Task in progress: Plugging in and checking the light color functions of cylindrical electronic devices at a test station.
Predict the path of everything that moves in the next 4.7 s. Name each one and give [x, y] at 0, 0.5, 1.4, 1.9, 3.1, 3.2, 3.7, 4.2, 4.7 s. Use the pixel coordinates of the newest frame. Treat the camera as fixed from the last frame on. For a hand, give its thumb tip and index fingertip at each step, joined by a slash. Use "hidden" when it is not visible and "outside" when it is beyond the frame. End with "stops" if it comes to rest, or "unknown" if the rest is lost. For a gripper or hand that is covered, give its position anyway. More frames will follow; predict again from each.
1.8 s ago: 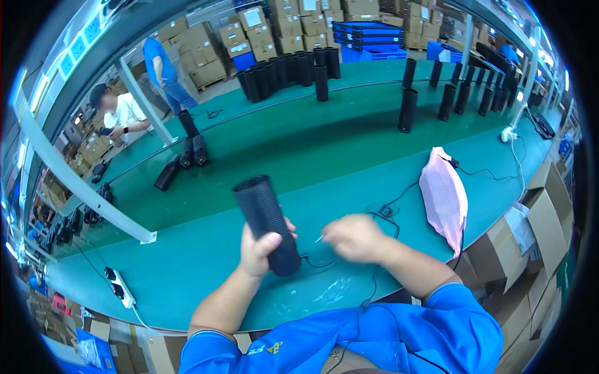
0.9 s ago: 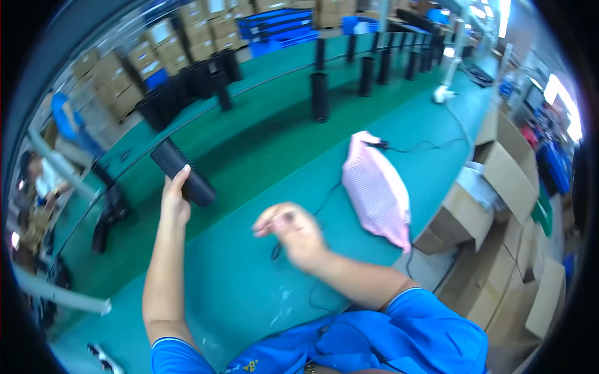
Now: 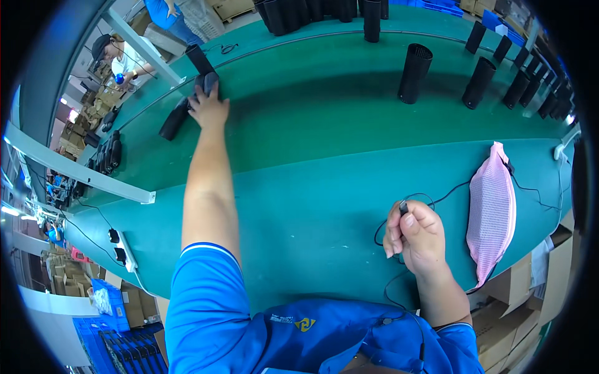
black perforated cylindrical device: [174, 120] [174, 120] [174, 120] [174, 120] [282, 227] [289, 231] [286, 217] [316, 272] [284, 196]
black perforated cylindrical device: [212, 86] [212, 88] [175, 202] [174, 209] stops
black perforated cylindrical device: [198, 86] [199, 89] [158, 200] [157, 210] stops
black test cables with USB and audio plugs: [407, 210] [401, 209] [387, 225] [381, 222] [401, 249] [405, 255] [404, 242] [407, 231] [389, 240]
left hand: [227, 100]/[216, 82] [213, 104]/[200, 93] [174, 225]/[162, 206] [151, 159]/[141, 133] [203, 191]/[224, 159] [214, 204]/[236, 159] [325, 246]/[308, 183] [338, 246]/[330, 217] [314, 216]/[306, 181]
right hand: [403, 216]/[389, 217] [382, 219]/[373, 224] [382, 221]/[370, 223] [381, 219]/[371, 223] [374, 235]/[357, 247] [373, 241]/[352, 248] [354, 233]/[360, 250] [355, 237]/[365, 246] [359, 225]/[350, 199]

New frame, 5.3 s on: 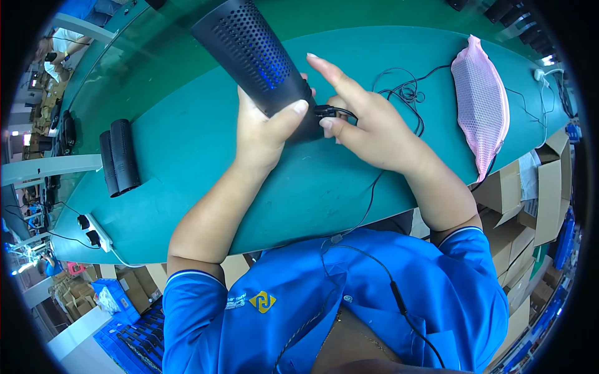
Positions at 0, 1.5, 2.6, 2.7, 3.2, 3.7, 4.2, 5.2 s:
black perforated cylindrical device: [262, 67] [239, 67] [261, 61] [264, 62] [344, 134] [350, 135] [348, 138] [346, 141]
left hand: [293, 105]/[286, 68] [277, 94]/[253, 68] [284, 79]/[268, 54] [294, 87]/[271, 57] [321, 127]/[305, 83] [324, 120]/[310, 83] [323, 124]/[310, 86] [324, 129]/[311, 90]
right hand: [336, 126]/[313, 65] [330, 107]/[334, 106] [327, 91]/[327, 67] [318, 106]/[317, 65] [314, 130]/[307, 72] [317, 125]/[307, 80] [316, 129]/[307, 81] [314, 138]/[307, 76]

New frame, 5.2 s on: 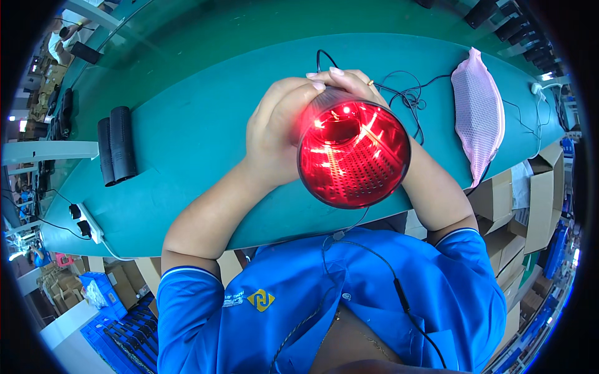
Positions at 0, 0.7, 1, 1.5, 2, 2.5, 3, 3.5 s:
black perforated cylindrical device: [351, 140] [348, 137] [246, 124] [361, 172] [390, 162] [380, 167] [243, 55] [163, 112]
black test cables with USB and audio plugs: [404, 97] [404, 97] [404, 97] [404, 97] [404, 97] [404, 97] [404, 97] [434, 136]
left hand: [330, 127]/[323, 88] [329, 122]/[312, 78] [327, 150]/[313, 91] [342, 138]/[333, 90] [345, 144]/[340, 94] [345, 147]/[338, 89] [260, 75]/[260, 40] [144, 159]/[189, 54]
right hand: [318, 136]/[319, 75] [320, 124]/[325, 63] [334, 109]/[323, 86] [342, 122]/[327, 116] [342, 118]/[322, 109] [334, 117]/[321, 121] [341, 133]/[333, 142] [477, 132]/[489, 115]

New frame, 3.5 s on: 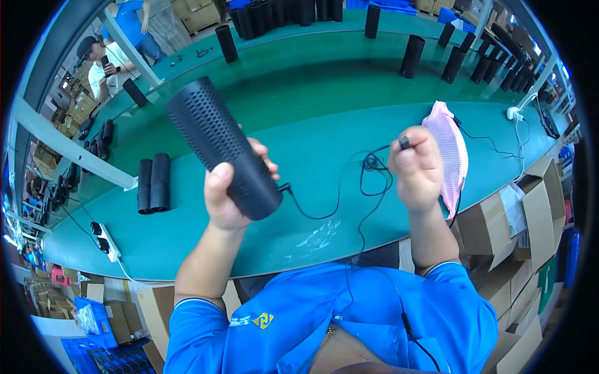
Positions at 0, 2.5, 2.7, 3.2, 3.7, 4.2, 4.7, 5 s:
black perforated cylindrical device: [160, 182] [160, 182] [161, 176] [252, 119] [274, 124] [273, 129] [269, 134] [275, 160]
black test cables with USB and audio plugs: [374, 166] [356, 199] [361, 207] [360, 190] [353, 197] [354, 196] [354, 201] [357, 210]
left hand: [213, 168]/[238, 124] [168, 186]/[149, 167] [169, 198]/[151, 180] [234, 132]/[261, 122] [260, 143]/[286, 125] [267, 147]/[285, 121] [296, 167]/[296, 139] [308, 182]/[298, 144]

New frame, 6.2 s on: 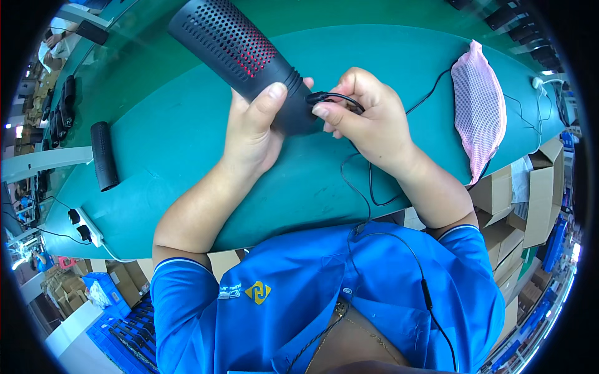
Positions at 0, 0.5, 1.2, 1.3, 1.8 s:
black perforated cylindrical device: [246, 62] [241, 54] [249, 58] [245, 53] [214, 45]
black test cables with USB and audio plugs: [369, 159] [370, 162] [378, 162] [372, 162] [365, 107]
left hand: [270, 80]/[284, 63] [234, 63]/[255, 44] [254, 77]/[263, 50] [246, 76]/[261, 44] [187, 64]/[233, 27]
right hand: [315, 113]/[325, 98] [333, 104]/[340, 96] [319, 107]/[328, 114] [326, 101]/[337, 106] [360, 55]/[359, 44]

